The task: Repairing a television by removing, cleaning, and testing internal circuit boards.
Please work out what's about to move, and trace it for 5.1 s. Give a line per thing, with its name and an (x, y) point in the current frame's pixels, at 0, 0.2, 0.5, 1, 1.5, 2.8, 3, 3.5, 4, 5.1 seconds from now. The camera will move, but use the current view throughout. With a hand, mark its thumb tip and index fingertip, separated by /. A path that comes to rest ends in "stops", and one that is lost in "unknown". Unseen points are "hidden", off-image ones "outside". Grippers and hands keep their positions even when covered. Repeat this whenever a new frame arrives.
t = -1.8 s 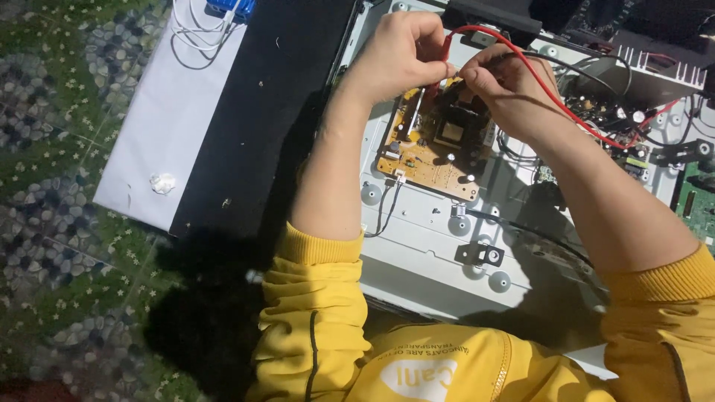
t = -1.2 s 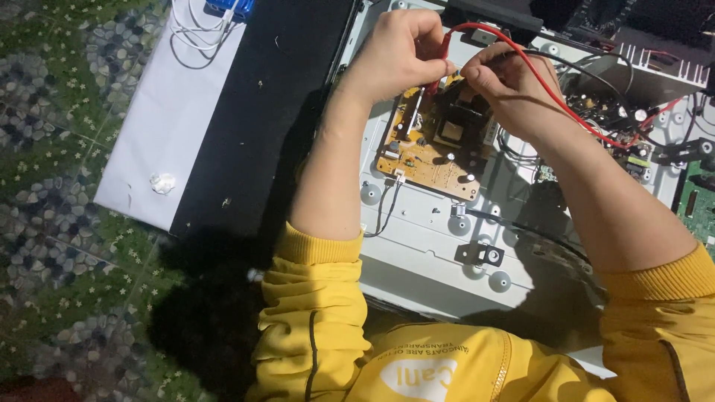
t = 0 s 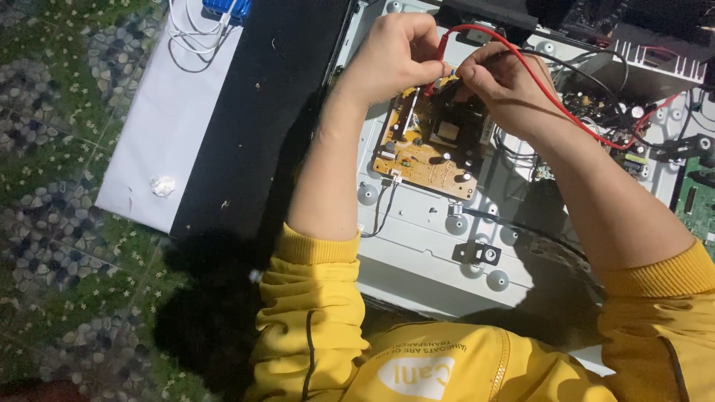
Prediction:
red multimeter probe: (437, 64) (432, 59) (432, 61) (432, 61) (431, 73) (424, 94) (424, 95) (425, 95) (425, 94) (427, 89)
black multimeter probe: (474, 70) (472, 70) (472, 71) (472, 71) (464, 91) (453, 110) stops
left hand: (447, 65)/(432, 62) (441, 63)/(426, 58) (441, 62)/(427, 57) (442, 63)/(428, 58) (441, 74)/(423, 66) (427, 103)/(425, 86) (430, 104)/(426, 87) (427, 102)/(427, 86) (429, 104)/(427, 87) (440, 98)/(429, 80)
right hand: (460, 63)/(462, 74) (459, 65)/(460, 74) (457, 64)/(459, 73) (456, 64)/(458, 73) (451, 96)/(452, 92) (439, 113)/(437, 109) stops

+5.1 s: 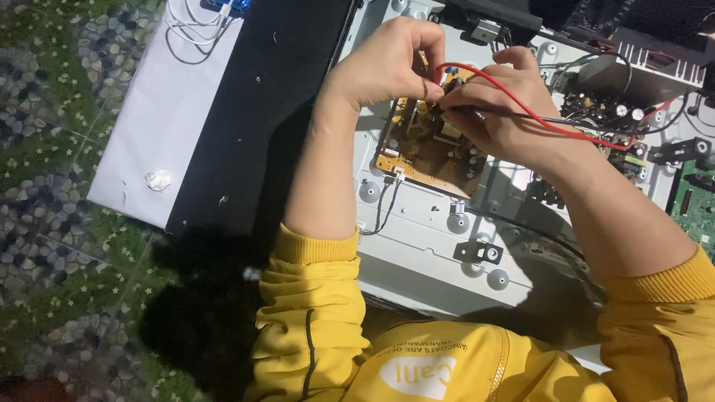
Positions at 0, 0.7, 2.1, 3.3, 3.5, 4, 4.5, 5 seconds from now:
red multimeter probe: (433, 87) (442, 82) (445, 70) (443, 63) (444, 66) (444, 69) (445, 68) (441, 64)
black multimeter probe: (463, 108) (469, 96) (483, 74) (484, 70) (483, 72) (481, 76) (482, 75) (475, 79)
left hand: (445, 96)/(436, 79) (446, 95)/(441, 78) (453, 78)/(443, 63) (453, 71)/(443, 57) (451, 71)/(444, 60) (451, 73)/(443, 61) (451, 71)/(444, 60) (449, 66)/(439, 57)
right hand: (444, 108)/(444, 106) (454, 101)/(462, 96) (467, 71)/(474, 78) (469, 65)/(475, 75) (468, 66)/(473, 77) (467, 68)/(472, 77) (467, 67)/(470, 78) (465, 70)/(465, 81)

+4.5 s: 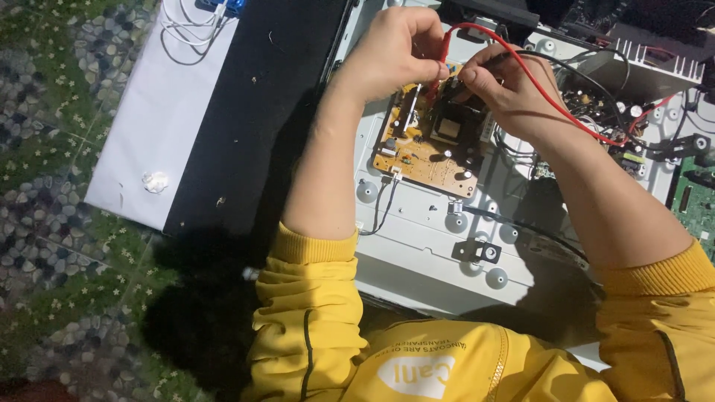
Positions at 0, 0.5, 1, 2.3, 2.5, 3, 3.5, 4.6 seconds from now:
red multimeter probe: (440, 66) (436, 61) (437, 61) (434, 63) (435, 65) (439, 58) (445, 73) (452, 80)
black multimeter probe: (477, 73) (470, 76) (469, 77) (465, 80) (465, 81) (471, 78) (465, 99) (461, 110)
left hand: (446, 68)/(438, 58) (444, 64)/(434, 54) (444, 64)/(432, 54) (441, 63)/(429, 55) (442, 63)/(429, 56) (448, 62)/(435, 51) (450, 78)/(442, 66) (448, 80)/(444, 76)
right hand: (462, 64)/(465, 76) (460, 67)/(460, 78) (461, 70)/(459, 80) (453, 77)/(456, 79) (452, 78)/(454, 81) (460, 72)/(458, 88) (448, 97)/(452, 96) (446, 107)/(451, 107)

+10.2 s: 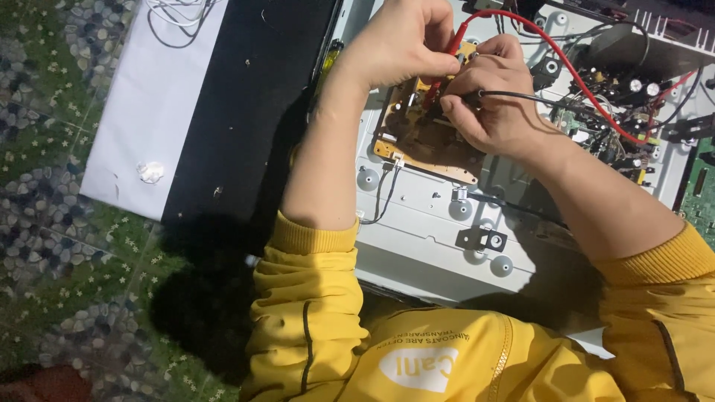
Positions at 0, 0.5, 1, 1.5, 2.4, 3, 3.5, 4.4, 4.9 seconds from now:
red multimeter probe: (448, 63) (449, 56) (451, 60) (451, 60) (445, 72) (441, 71) (441, 75) (444, 71) (443, 80)
left hand: (451, 65)/(437, 53) (456, 60)/(439, 49) (457, 62)/(442, 55) (456, 62)/(445, 51) (447, 80)/(437, 62) (448, 79)/(436, 59) (448, 80)/(436, 60) (447, 79)/(434, 60) (446, 86)/(445, 64)
right hand: (448, 94)/(454, 96) (453, 89)/(459, 91) (452, 88)/(459, 93) (449, 87)/(455, 91) (441, 102)/(449, 106) (442, 102)/(450, 105) (440, 103)/(447, 107) (444, 101)/(450, 104) (436, 112)/(448, 108)

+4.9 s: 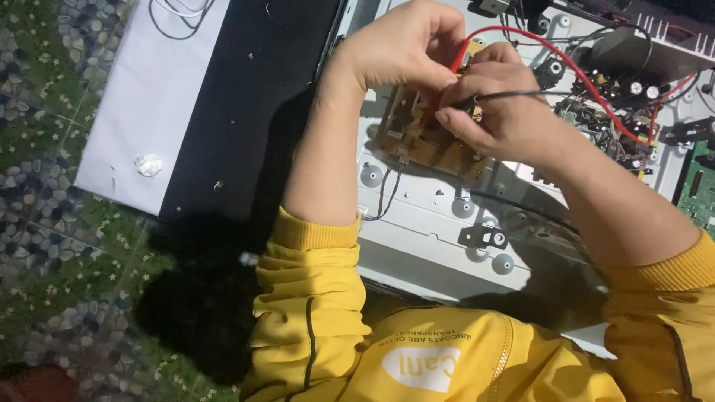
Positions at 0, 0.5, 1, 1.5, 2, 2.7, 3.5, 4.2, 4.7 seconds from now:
red multimeter probe: (448, 79) (456, 72) (438, 70) (451, 79) (450, 79) (456, 92) (458, 91) (488, 38) (492, 45)
black multimeter probe: (458, 108) (540, 109) (582, 131) (479, 129) (491, 119) (479, 137) (482, 156) (527, 90) (580, 64)
left hand: (450, 85)/(450, 63) (460, 72)/(455, 56) (447, 72)/(446, 52) (460, 87)/(457, 66) (463, 83)/(465, 61) (467, 97)/(466, 71) (469, 96)/(461, 74) (501, 51)/(505, 44) (521, 63)/(508, 64)
right hand: (440, 110)/(452, 107) (521, 112)/(523, 104) (561, 149)/(549, 137) (478, 129)/(483, 123) (491, 111)/(486, 115) (482, 133)/(479, 131) (469, 156)/(471, 149) (561, 90)/(548, 93) (619, 51)/(603, 48)

